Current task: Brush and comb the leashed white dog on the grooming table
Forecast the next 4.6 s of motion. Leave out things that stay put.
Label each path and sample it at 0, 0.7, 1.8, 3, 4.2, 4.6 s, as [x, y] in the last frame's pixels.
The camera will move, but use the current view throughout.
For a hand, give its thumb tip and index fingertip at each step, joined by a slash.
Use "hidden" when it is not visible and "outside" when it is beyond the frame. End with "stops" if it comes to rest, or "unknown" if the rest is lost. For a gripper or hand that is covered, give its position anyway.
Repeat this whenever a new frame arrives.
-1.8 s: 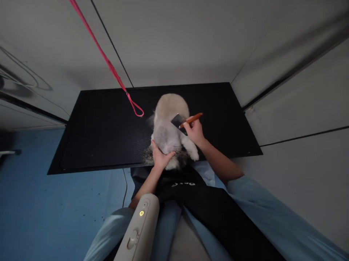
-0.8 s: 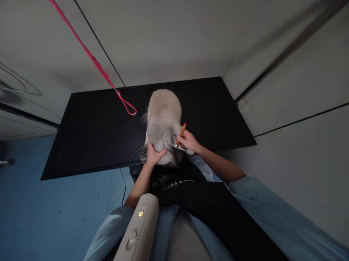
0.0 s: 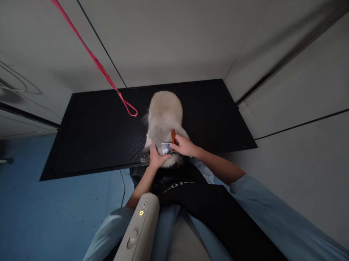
slicker brush with orange handle: [171, 145] [178, 121] [164, 119] [183, 124] [184, 128] [180, 140]
left hand: [172, 154]/[153, 138] [173, 154]/[158, 139] [174, 150]/[175, 149] [168, 156]/[172, 154] [167, 158]/[165, 145] [168, 158]/[166, 145]
right hand: [173, 138]/[176, 136] [174, 127]/[176, 125] [164, 121]/[166, 120] [181, 128]/[183, 127] [183, 130]/[185, 130] [182, 132]/[185, 132]

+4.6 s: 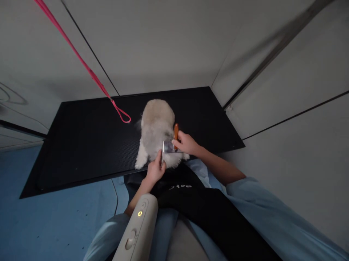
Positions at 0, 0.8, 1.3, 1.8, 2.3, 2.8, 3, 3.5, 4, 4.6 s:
slicker brush with orange handle: [173, 143] [182, 131] [178, 136] [179, 136] [175, 125] [164, 136] [165, 139] [175, 156] [165, 141] [162, 133]
left hand: [163, 161]/[160, 149] [162, 161]/[159, 149] [162, 160]/[158, 150] [160, 162]/[158, 152] [155, 164]/[156, 154] [154, 164]/[157, 157] [153, 164]/[155, 156] [162, 158]/[162, 148] [157, 164]/[159, 160] [154, 167]/[157, 164]
right hand: [175, 135]/[178, 135] [179, 133]/[181, 131] [178, 136]/[180, 134] [179, 135]/[181, 133] [172, 131]/[175, 130] [166, 132]/[170, 131] [167, 128]/[171, 128] [175, 153]/[175, 155] [169, 133]/[171, 133] [162, 135]/[164, 135]

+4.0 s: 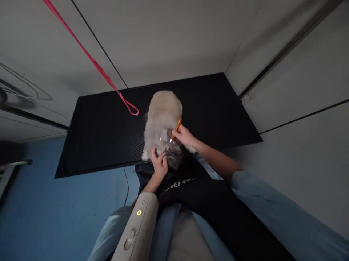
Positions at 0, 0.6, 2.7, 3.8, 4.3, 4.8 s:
slicker brush with orange handle: [172, 135] [169, 127] [170, 149] [170, 135] [167, 136] [165, 144]
right hand: [176, 126]/[178, 126] [169, 129]/[171, 128] [175, 140]/[178, 140] [171, 135]/[173, 135] [168, 137]/[169, 136] [169, 137]/[171, 137]

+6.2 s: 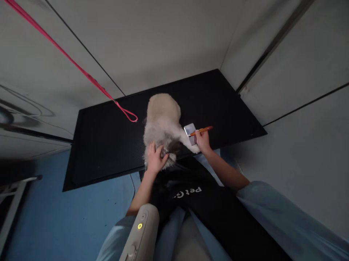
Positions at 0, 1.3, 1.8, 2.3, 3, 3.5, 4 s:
slicker brush with orange handle: [196, 133] [162, 145] [165, 136] [172, 123] [164, 137] [172, 126] [176, 117]
left hand: [166, 154]/[163, 146] [144, 137]/[148, 140] [141, 138]/[150, 142] [146, 139]/[152, 144] [149, 137]/[149, 136] [155, 140]/[155, 145] [157, 141]/[149, 150]
right hand: [188, 133]/[189, 136] [163, 137]/[165, 136] [164, 134]/[165, 133] [169, 126]/[171, 126] [166, 126]/[169, 126] [171, 123]/[174, 123] [171, 121]/[173, 122]

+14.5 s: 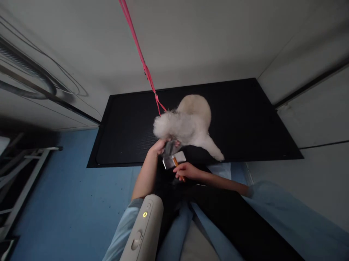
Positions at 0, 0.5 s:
slicker brush with orange handle: [176, 163] [171, 157]
left hand: [172, 138]/[175, 139] [168, 137]/[166, 139]

